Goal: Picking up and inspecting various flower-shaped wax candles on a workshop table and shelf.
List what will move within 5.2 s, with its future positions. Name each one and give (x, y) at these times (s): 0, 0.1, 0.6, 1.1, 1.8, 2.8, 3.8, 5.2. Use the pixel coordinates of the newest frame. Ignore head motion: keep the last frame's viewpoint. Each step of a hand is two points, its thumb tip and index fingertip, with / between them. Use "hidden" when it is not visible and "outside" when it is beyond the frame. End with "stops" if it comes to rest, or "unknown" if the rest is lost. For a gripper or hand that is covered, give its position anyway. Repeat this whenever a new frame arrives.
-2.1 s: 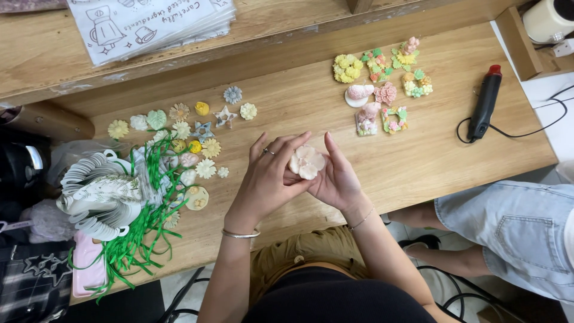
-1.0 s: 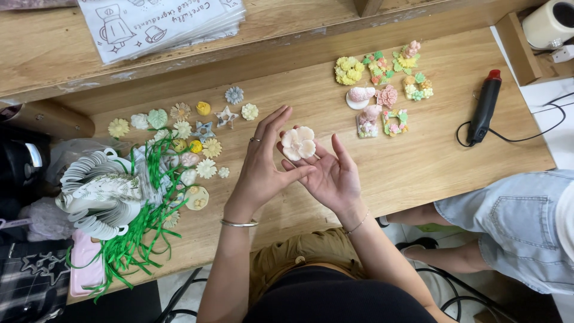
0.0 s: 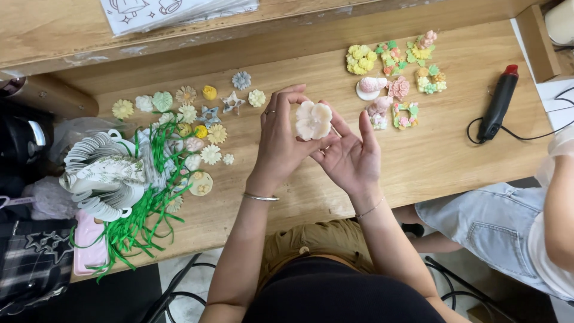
pale pink flower-shaped wax candle: (313, 120) (316, 119) (317, 114) (311, 100) (273, 116) (295, 147) (300, 202) outside
left hand: (337, 140)/(304, 98) (343, 134)/(304, 95) (341, 133)/(310, 85) (309, 110)/(299, 89) (247, 111)/(284, 106) (278, 137)/(293, 144) (336, 225)/(309, 235) outside
right hand: (365, 113)/(321, 103) (363, 112)/(322, 100) (360, 113)/(323, 101) (361, 120)/(323, 103) (347, 140)/(312, 123) (349, 149)/(322, 130) (295, 181)/(276, 199) outside

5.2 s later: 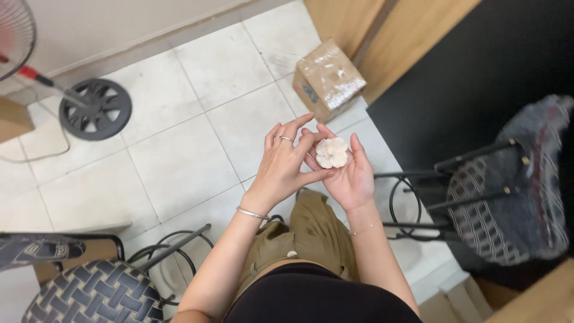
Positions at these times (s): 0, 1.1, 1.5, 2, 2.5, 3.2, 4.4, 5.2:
pale pink flower-shaped wax candle: (332, 153) (4, 49) outside outside outside outside outside hidden
left hand: (332, 175)/(323, 138) (45, 55)/(1, 62) outside outside outside outside outside unknown
right hand: (355, 135)/(320, 125) (68, 37)/(62, 70) outside outside outside outside outside outside

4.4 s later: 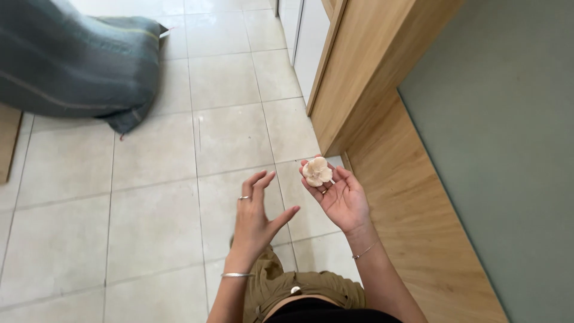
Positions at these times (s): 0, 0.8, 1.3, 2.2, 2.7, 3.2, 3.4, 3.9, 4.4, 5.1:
pale pink flower-shaped wax candle: (317, 171) outside outside outside outside hidden hidden hidden hidden hidden
left hand: (296, 209)/(270, 173) outside outside outside outside outside outside (305, 77)/(319, 73) (358, 243)/(377, 266) outside
right hand: (339, 168)/(318, 158) (299, 3)/(285, 0) outside outside outside outside (274, 14)/(290, 15) (244, 102)/(260, 108) (287, 262)/(307, 272) outside

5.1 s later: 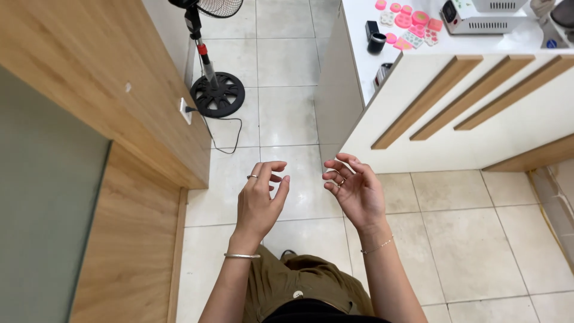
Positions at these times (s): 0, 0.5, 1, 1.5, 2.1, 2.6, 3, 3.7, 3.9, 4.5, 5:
left hand: (287, 178)/(283, 168) (277, 42)/(275, 36) outside outside outside outside outside outside outside outside outside
right hand: (354, 163)/(340, 158) (329, 45)/(319, 43) outside outside outside outside outside outside outside outside outside

